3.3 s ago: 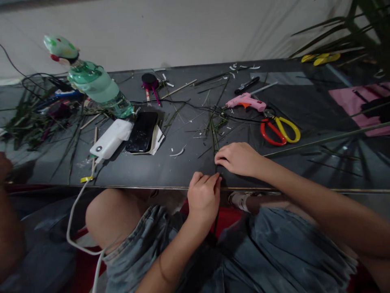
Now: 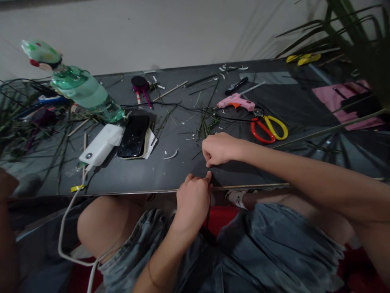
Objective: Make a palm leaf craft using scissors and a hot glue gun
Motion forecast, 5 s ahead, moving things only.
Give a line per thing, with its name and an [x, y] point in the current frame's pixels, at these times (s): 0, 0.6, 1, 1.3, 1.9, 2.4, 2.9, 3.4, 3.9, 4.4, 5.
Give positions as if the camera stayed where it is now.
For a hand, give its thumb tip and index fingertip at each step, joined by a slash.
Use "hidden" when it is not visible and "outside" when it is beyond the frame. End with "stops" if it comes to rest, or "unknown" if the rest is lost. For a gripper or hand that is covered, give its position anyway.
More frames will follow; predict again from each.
thin green palm leaf strip: [208, 169] [209, 169] hidden hidden hidden [225, 169] [219, 176] [214, 184] [219, 179] [222, 179] [218, 174]
left hand: [207, 185]/[209, 173] [208, 185]/[210, 174] [208, 180]/[211, 174] [160, 136]/[155, 133] [161, 142]/[160, 142] [219, 178]/[217, 173] [220, 160]/[218, 163] [209, 179]/[210, 184] [216, 181]/[217, 179] [222, 182]/[225, 178] [221, 184]/[223, 180]
right hand: [210, 164]/[209, 161] [211, 164]/[212, 162] [239, 122]/[234, 126] [243, 149]/[241, 155] [224, 166]/[219, 167] [223, 156]/[217, 162] [216, 179]/[214, 187] [224, 174]/[215, 166] [217, 169]/[218, 171] [216, 172]/[215, 174] [213, 160]/[214, 164]

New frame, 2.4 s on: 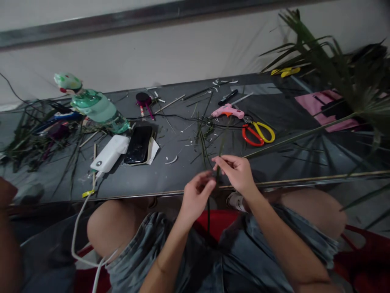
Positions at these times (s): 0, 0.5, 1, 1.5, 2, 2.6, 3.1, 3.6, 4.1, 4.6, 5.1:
thin green palm leaf strip: [218, 168] [213, 175] [210, 184] [214, 179] [217, 179] [214, 175] [210, 165] [209, 156] [209, 155] [215, 153] [206, 150]
left hand: [212, 177]/[212, 174] [212, 161]/[212, 164] [205, 179]/[206, 183] [211, 181]/[213, 179] [217, 181]/[219, 178] [216, 184]/[218, 180] [206, 166]/[208, 166] [206, 155]/[207, 158] [206, 154]/[207, 156] [203, 150]/[201, 156] [202, 148]/[201, 153]
right hand: [215, 157]/[211, 163] [210, 178]/[209, 185] [218, 174]/[211, 168] [212, 170]/[213, 173] [211, 172]/[211, 175] [209, 162]/[210, 166] [209, 156]/[209, 160] [212, 154]/[211, 155] [211, 155]/[211, 155] [226, 142]/[227, 143] [213, 153]/[208, 152]

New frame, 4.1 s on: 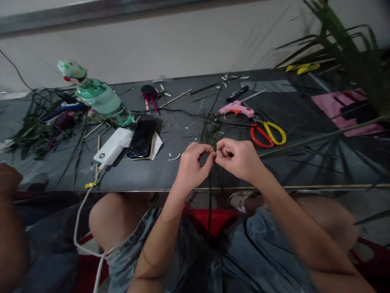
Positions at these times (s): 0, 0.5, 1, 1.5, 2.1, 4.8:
thin green palm leaf strip: [215, 155] [222, 153] [213, 150] [217, 152] [213, 151] [228, 138]
right hand: [217, 155]/[217, 155] [234, 142]/[235, 143] [220, 153]/[215, 151] [219, 153]/[218, 154] [219, 150]/[216, 152] [228, 141]/[227, 142]

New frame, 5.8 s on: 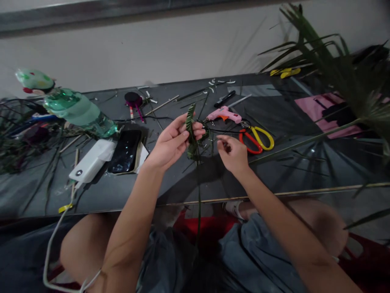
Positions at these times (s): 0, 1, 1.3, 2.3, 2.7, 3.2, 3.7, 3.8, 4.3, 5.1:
braided green palm leaf piece: [191, 133] [201, 133] [194, 127] [196, 120] [195, 125] [195, 127] [193, 122] stops
left hand: [193, 131]/[193, 116] [197, 119]/[190, 116] [186, 120]/[179, 118] [170, 113]/[175, 113] [184, 119]/[182, 117] [189, 122]/[183, 128] [185, 120]/[184, 119] [185, 121]/[183, 121] [187, 122]/[187, 120] [189, 124]/[189, 116]
right hand: [218, 143]/[215, 139] [204, 143]/[197, 146] [205, 131]/[202, 139] [211, 128]/[215, 121] [205, 137]/[211, 125] [208, 138]/[210, 125] [213, 125]/[214, 120] [212, 125]/[214, 122] [209, 129]/[213, 122] [211, 131]/[214, 124]

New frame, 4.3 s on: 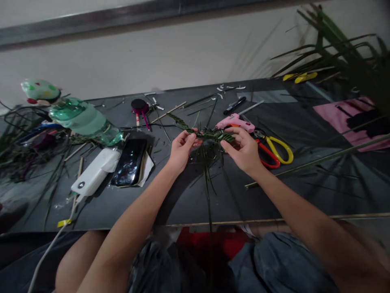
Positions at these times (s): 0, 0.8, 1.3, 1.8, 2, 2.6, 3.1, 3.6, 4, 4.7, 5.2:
braided green palm leaf piece: [202, 135] [201, 135] [203, 135] [199, 135] [200, 137] [198, 141] [202, 149] [200, 152] [196, 145] [199, 146] [199, 146]
left hand: [196, 133]/[195, 130] [198, 135]/[198, 126] [202, 136]/[198, 132] [197, 133]/[196, 128] [198, 136]/[193, 133] [200, 138]/[201, 137] [204, 148]/[207, 148] [201, 154]/[206, 152] [202, 144]/[202, 139] [205, 148]/[205, 143] [207, 150]/[206, 144]
right hand: [221, 141]/[224, 133] [222, 143]/[226, 135] [226, 141]/[226, 132] [228, 143]/[227, 140] [218, 152]/[215, 136] [212, 155]/[211, 144] [217, 160]/[212, 154] [216, 155]/[209, 153] [217, 154]/[207, 126] [216, 150]/[212, 147] [217, 139]/[216, 138]

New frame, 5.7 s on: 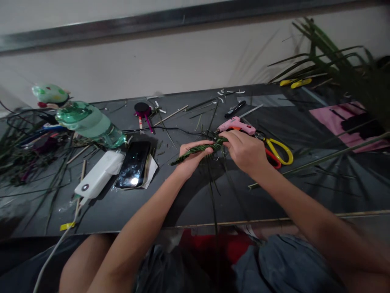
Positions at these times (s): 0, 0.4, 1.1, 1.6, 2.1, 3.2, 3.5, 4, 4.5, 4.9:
braided green palm leaf piece: [203, 147] [205, 145] [208, 153] [210, 151] [212, 157] [224, 168] [229, 184] [217, 181] [204, 176] [192, 172]
left hand: [213, 149]/[211, 143] [210, 146]/[208, 140] [219, 157]/[216, 151] [210, 155]/[209, 149] [220, 165]/[216, 152] [236, 179]/[230, 174] [246, 198]/[241, 189] [230, 189]/[224, 180] [217, 179]/[212, 173] [206, 172]/[201, 165]
right hand: [224, 140]/[220, 135] [232, 139]/[222, 130] [233, 139]/[222, 136] [231, 148]/[225, 134] [230, 169]/[221, 154] [247, 181]/[241, 179] [253, 198]/[248, 199] [251, 171]/[238, 171] [233, 158]/[219, 158] [220, 152]/[205, 145]

